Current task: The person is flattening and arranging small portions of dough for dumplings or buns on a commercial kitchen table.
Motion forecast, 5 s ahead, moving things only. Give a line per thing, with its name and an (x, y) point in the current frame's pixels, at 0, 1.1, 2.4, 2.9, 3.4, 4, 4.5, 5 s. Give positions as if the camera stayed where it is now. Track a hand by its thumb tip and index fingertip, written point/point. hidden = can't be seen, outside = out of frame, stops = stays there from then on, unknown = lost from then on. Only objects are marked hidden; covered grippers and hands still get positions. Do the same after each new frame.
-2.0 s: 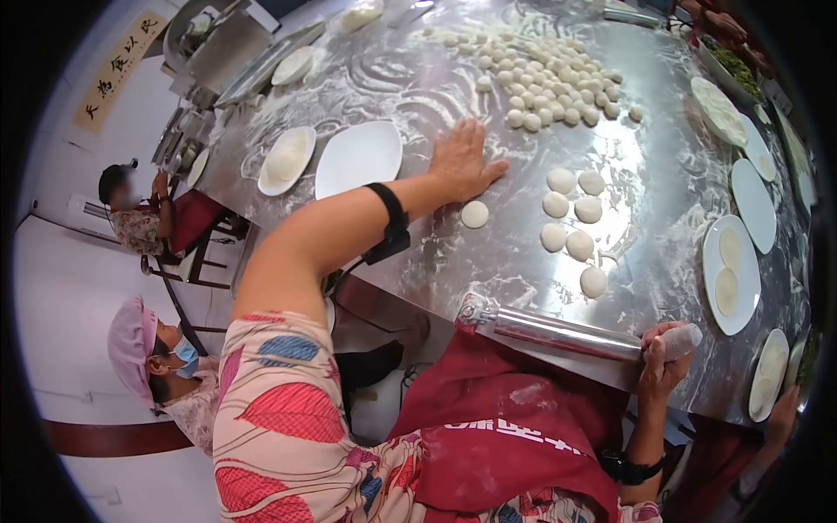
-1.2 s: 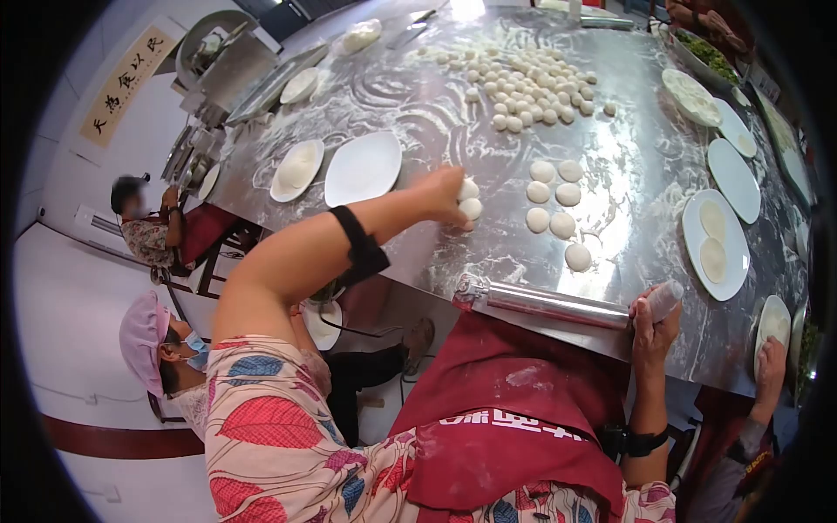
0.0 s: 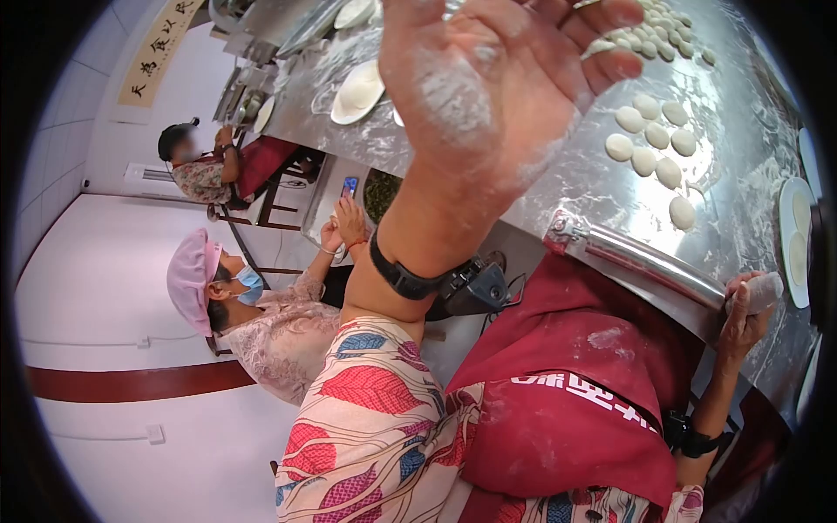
steel rolling pin: (657, 267) (677, 277) (668, 265) (674, 265) (671, 260) (667, 250) (670, 251) (666, 258)
left hand: outside/(564, 1) (709, 192)/(678, 164) (442, 232)/(400, 182) (501, 257)/(444, 201) (502, 249)/(457, 189) (502, 208)/(465, 154) (504, 213)/(464, 155) (514, 221)/(477, 161)
right hand: (745, 284)/(751, 275) (745, 286)/(750, 278) (746, 285)/(749, 281) (749, 285)/(749, 280) (745, 277)/(745, 269) (738, 258)/(739, 252) (746, 262)/(746, 255) (749, 276)/(749, 269)

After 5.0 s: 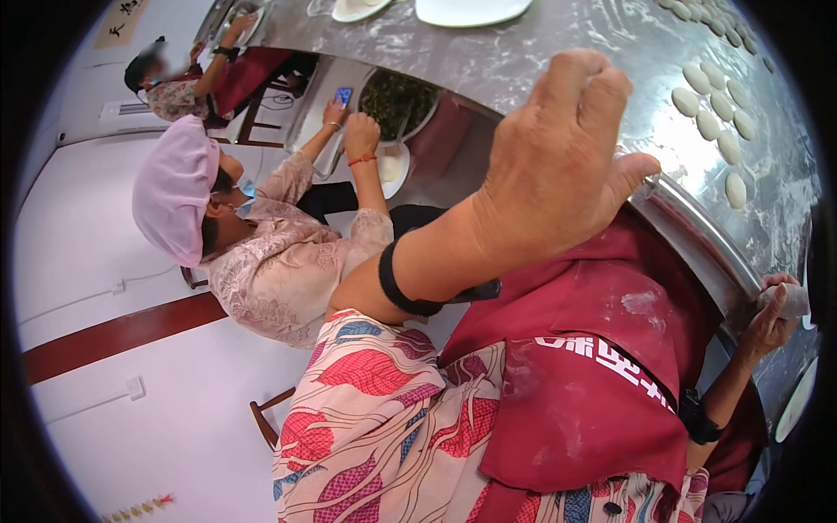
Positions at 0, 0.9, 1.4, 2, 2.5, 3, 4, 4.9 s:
steel rolling pin: (713, 235) (708, 228) (706, 226) (707, 221) (707, 219) (706, 217) (703, 212) (704, 223)
left hand: (636, 170)/(625, 87) (589, 282)/(590, 234) (534, 219)/(557, 213) (516, 241)/(525, 230) (503, 286)/(510, 253) (551, 280)/(562, 239) (521, 250)/(542, 233) (461, 42)/(658, 80)
right hand: (782, 287)/(781, 279) (780, 290)/(770, 286) (777, 283)/(769, 283) (779, 278)/(770, 273) (778, 275)/(767, 271) (778, 275)/(769, 272) (773, 261)/(762, 260) (775, 267)/(767, 262)

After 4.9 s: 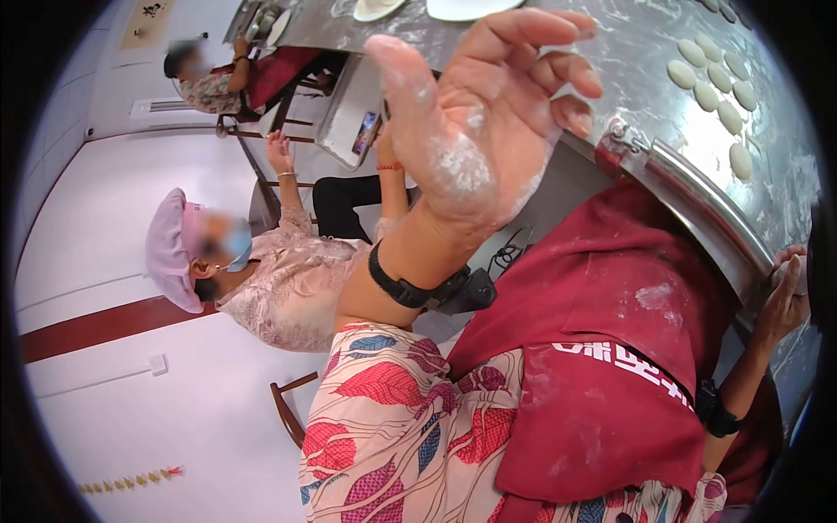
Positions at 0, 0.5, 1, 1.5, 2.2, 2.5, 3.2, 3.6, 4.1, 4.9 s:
steel rolling pin: (718, 203) (720, 206) (726, 226) (729, 227) (723, 224) (723, 225) (728, 230) (724, 222) (723, 223) (734, 231)
small dough piece: hidden hidden hidden hidden hidden hidden hidden (628, 15) (628, 15) (733, 40)
small dough piece: hidden hidden hidden hidden hidden hidden hidden (592, 34) (650, 22) (717, 21)
left hand: (340, 50)/(559, 18) (320, 42)/(557, 7) outside unknown

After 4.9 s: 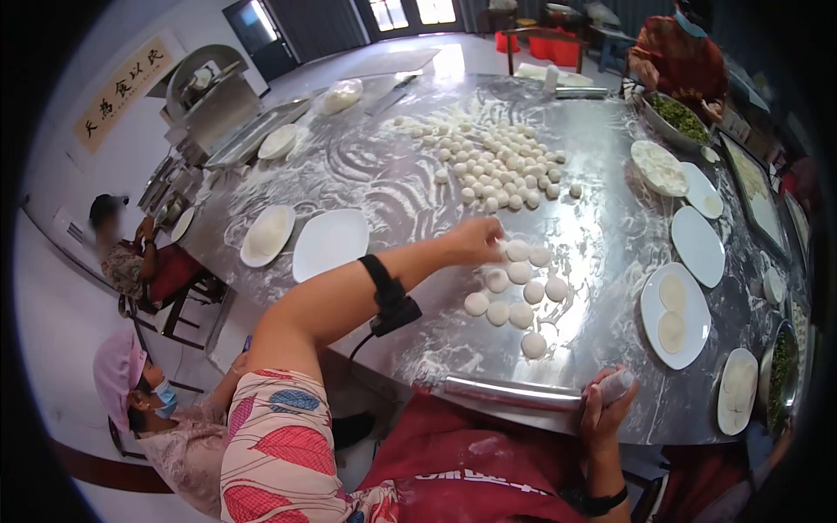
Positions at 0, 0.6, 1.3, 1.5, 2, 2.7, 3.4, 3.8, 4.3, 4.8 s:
small dough piece: (517, 250) (495, 248) stops
small dough piece: hidden hidden hidden (406, 288) (391, 294) (372, 320) stops
small dough piece: hidden hidden hidden (401, 284) (401, 284) (401, 284) (401, 284) (390, 283) (414, 300) (438, 316)
small dough piece: hidden hidden (436, 278) (407, 305) stops
left hand: (500, 265)/(497, 239) (572, 210)/(580, 196) (433, 291)/(455, 272) (409, 305)/(423, 272) (396, 304)/(389, 288) (385, 326)/(375, 291) (405, 297)/(402, 272) (397, 295)/(391, 258) (426, 299)/(421, 243) (352, 336)/(365, 272)

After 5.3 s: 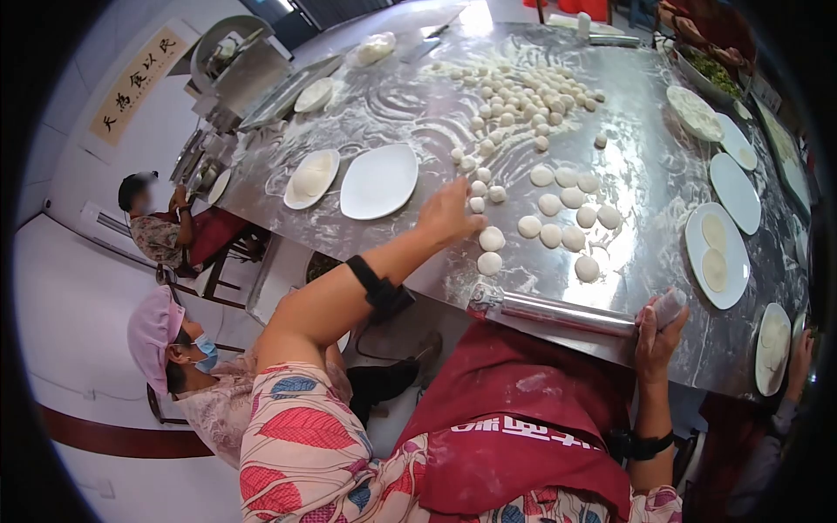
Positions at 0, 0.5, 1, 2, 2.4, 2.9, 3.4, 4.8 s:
small dough piece: (489, 263) (489, 263) (489, 263) (562, 230) (574, 227) stops
small dough piece: (492, 239) (492, 239) (492, 239) (549, 215) (564, 206) stops
small dough piece: (477, 204) (444, 230) (492, 221) (565, 208) (582, 200) stops
small dough piece: (497, 194) (497, 194) (497, 194) (497, 194) (484, 208) (467, 228) hidden (507, 251)
left hand: (480, 220)/(467, 194) (447, 241)/(444, 224) (492, 236)/(466, 186) (555, 242)/(549, 201) (493, 209)/(501, 196) (473, 234)/(461, 221) (510, 229)/(486, 170) (474, 194)/(448, 161)

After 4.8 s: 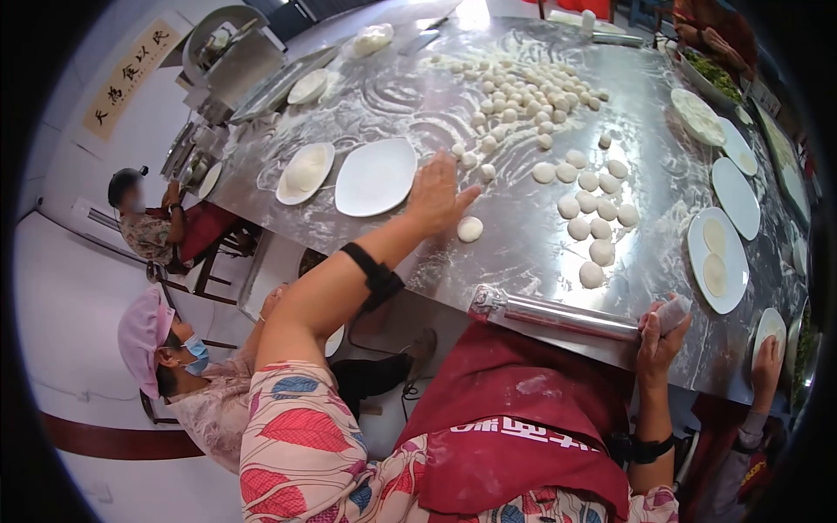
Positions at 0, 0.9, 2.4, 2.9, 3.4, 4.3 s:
small dough piece: (468, 160) hidden (470, 159) (457, 190) (467, 193) (465, 196)
left hand: (476, 193)/(449, 158) (511, 186)/(494, 164) (476, 171)/(467, 152) (463, 203)/(463, 185) (476, 197)/(471, 171) (435, 241)/(441, 193)

